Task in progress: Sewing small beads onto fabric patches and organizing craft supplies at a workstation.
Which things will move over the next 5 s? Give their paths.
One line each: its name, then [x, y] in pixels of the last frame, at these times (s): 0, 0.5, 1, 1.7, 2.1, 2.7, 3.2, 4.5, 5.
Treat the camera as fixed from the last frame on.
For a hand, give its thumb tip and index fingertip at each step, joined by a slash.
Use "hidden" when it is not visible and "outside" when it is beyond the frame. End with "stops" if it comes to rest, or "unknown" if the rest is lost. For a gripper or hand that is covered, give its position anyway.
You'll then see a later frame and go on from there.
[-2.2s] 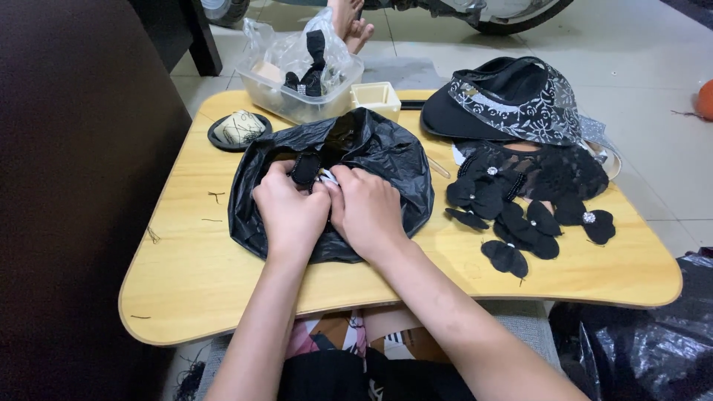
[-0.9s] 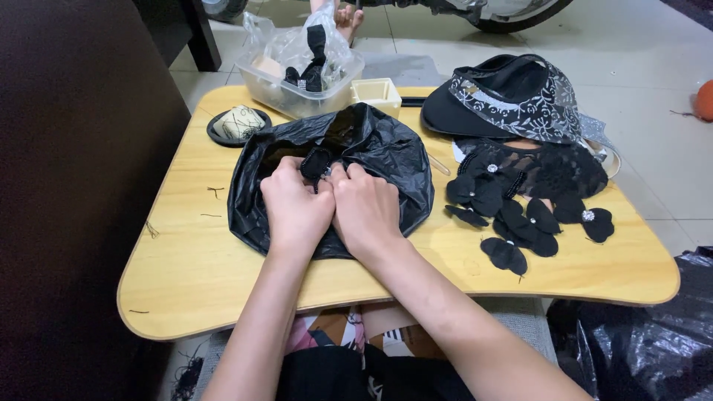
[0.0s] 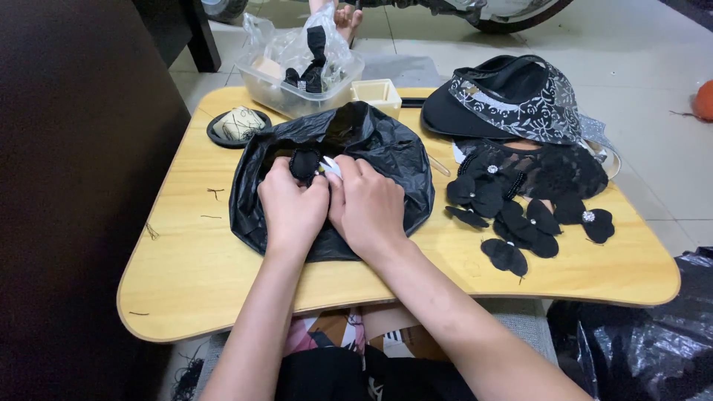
black fabric flower with rhinestone: [306, 167] [306, 168] [305, 166] [309, 168] [309, 169] [320, 172] [314, 170] [316, 171] [320, 175]
left hand: [315, 178]/[307, 170] [315, 179]/[309, 176] [302, 171]/[302, 179] [311, 173]/[309, 182] [309, 175]/[309, 183] [320, 181]/[319, 192] [314, 179]/[315, 186] [320, 175]/[322, 168] [322, 176]/[327, 175]
right hand: [328, 176]/[338, 164] [326, 179]/[332, 163] [330, 177]/[333, 166] [326, 179]/[335, 175] [326, 181]/[339, 175] [333, 172]/[345, 177] [326, 178]/[337, 175] [330, 176]/[333, 164] [330, 174]/[340, 169]

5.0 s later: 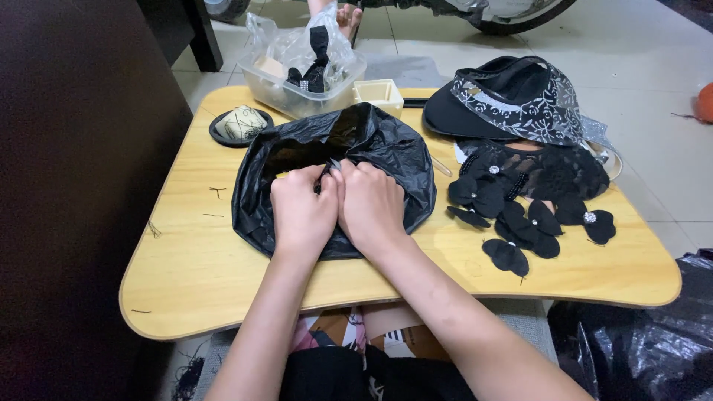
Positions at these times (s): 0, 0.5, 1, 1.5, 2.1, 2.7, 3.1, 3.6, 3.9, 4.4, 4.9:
black fabric flower with rhinestone: [322, 175] [324, 176] [316, 168] [318, 173] [308, 178] [317, 185] [304, 177] [309, 177] [316, 174] [311, 173] [307, 166]
left hand: [324, 176]/[329, 175] [328, 176]/[331, 177] [320, 170]/[320, 170] [322, 174]/[329, 174] [312, 169]/[313, 169] [329, 179]/[327, 171] [311, 172]/[314, 163] [316, 177]/[307, 162] [328, 182]/[309, 155] [320, 182]/[299, 160] [308, 171]/[302, 162]

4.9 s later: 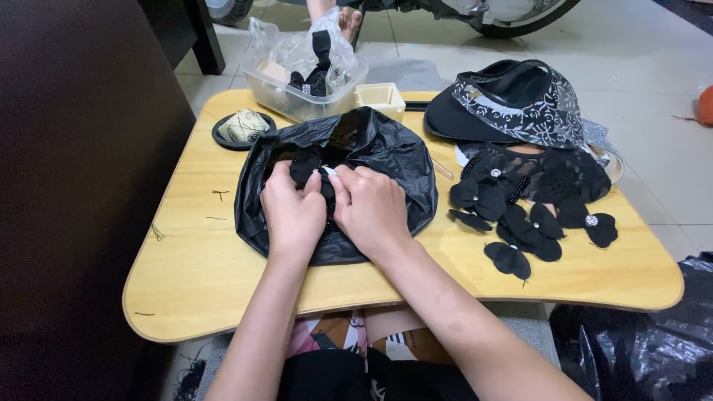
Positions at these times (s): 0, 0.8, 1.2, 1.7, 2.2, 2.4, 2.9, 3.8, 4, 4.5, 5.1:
black fabric flower with rhinestone: [309, 169] [314, 169] [312, 168] [319, 170] [319, 171] [322, 173] [324, 176] [332, 178] [329, 174] stops
metal thread snips: [330, 172] [335, 170] [332, 167] [336, 170] [341, 167] [344, 164] [347, 164] [347, 160] [355, 160] hidden hidden
left hand: [310, 174]/[304, 165] [319, 176]/[310, 167] [318, 175]/[312, 170] [319, 177]/[317, 171] [319, 177]/[317, 171] [326, 181]/[323, 174] [321, 182]/[324, 181] [326, 184]/[331, 182] [322, 179]/[326, 177] [328, 175]/[332, 167] [325, 168]/[327, 159]
right hand: [332, 181]/[336, 182] [331, 178]/[340, 167] [327, 173]/[341, 164] [330, 177]/[345, 179] [338, 175]/[344, 167] [340, 171]/[348, 163] [343, 169]/[349, 166] [348, 166]/[354, 169] [355, 163]/[362, 165] [336, 161]/[338, 151] [340, 165]/[343, 175]

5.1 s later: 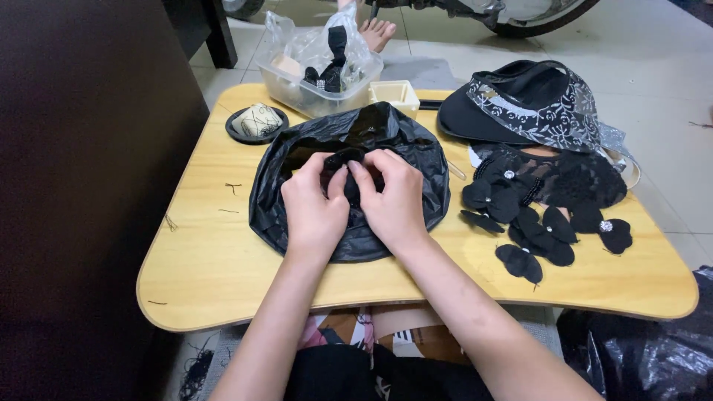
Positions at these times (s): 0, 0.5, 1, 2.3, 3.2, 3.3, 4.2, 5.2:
black fabric flower with rhinestone: [344, 166] [340, 160] [334, 154] [350, 151] [342, 151] [339, 149] [346, 152] [334, 181]
metal thread snips: hidden hidden hidden hidden hidden hidden [378, 144] [353, 167]
left hand: [338, 164]/[340, 154] [331, 163]/[330, 146] [329, 158]/[319, 147] [346, 156]/[334, 148] [329, 152]/[320, 149] [329, 152]/[317, 147] [323, 151]/[320, 141] [340, 172]/[342, 173]
right hand: [353, 161]/[356, 171] [348, 165]/[351, 175] [369, 156]/[368, 157] [362, 156]/[363, 168] [362, 175]/[363, 168] [363, 172]/[363, 170] [381, 149]/[384, 142] [352, 169]/[359, 173]

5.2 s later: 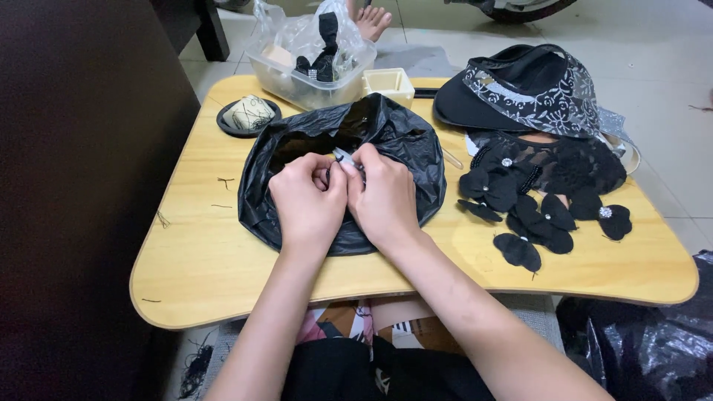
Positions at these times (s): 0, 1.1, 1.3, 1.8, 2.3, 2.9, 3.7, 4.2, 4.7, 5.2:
black fabric flower with rhinestone: [328, 174] [331, 151] [340, 152] [352, 153] [354, 163] [326, 158] [336, 154] [341, 162] [350, 154] [352, 150]
left hand: [334, 165]/[335, 166] [316, 145]/[316, 141] [318, 145]/[324, 143] [304, 145]/[302, 140] [322, 143]/[329, 145] [289, 140]/[298, 142] [339, 151]/[332, 147] [353, 166]/[332, 144] [349, 171]/[327, 153] [344, 176]/[315, 148]
right hand: [346, 161]/[353, 165] [337, 154]/[337, 146] [332, 157]/[332, 134] [343, 150]/[353, 152] [330, 161]/[342, 151] [372, 137]/[359, 146] [349, 151]/[343, 154] [360, 151]/[352, 151] [367, 145]/[363, 146] [373, 141]/[370, 145]

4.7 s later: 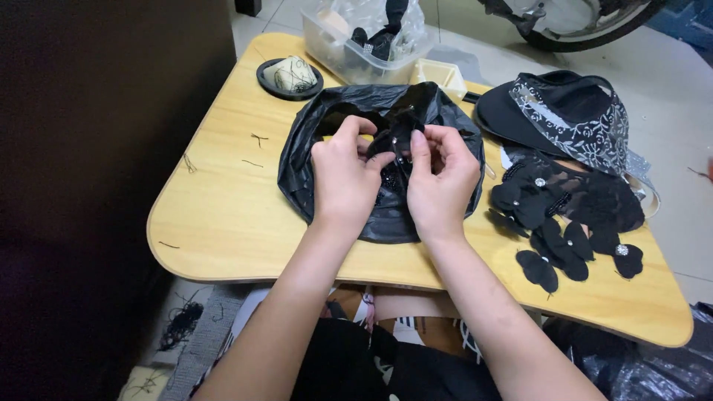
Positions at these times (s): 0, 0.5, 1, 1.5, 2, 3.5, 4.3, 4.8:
black fabric flower with rhinestone: [393, 138] [406, 133] [415, 137] [415, 138] [422, 152] [519, 184] stops
black plastic bag of beads: [381, 163] [381, 163] [381, 163] [381, 163] [381, 163] [381, 163] [376, 161] [377, 127]
left hand: [390, 155]/[374, 132] [383, 159]/[363, 124] [411, 133]/[404, 119] [402, 145]/[402, 130] [405, 165]/[399, 137] [396, 134]/[394, 139] [317, 151]/[265, 155] [290, 52]/[307, 72]
right hand: [421, 132]/[417, 132] [430, 129]/[425, 133] [425, 128]/[417, 138] [424, 128]/[417, 131] [445, 124]/[427, 147] [523, 156]/[554, 146] [452, 176]/[468, 162] [481, 128]/[478, 123]

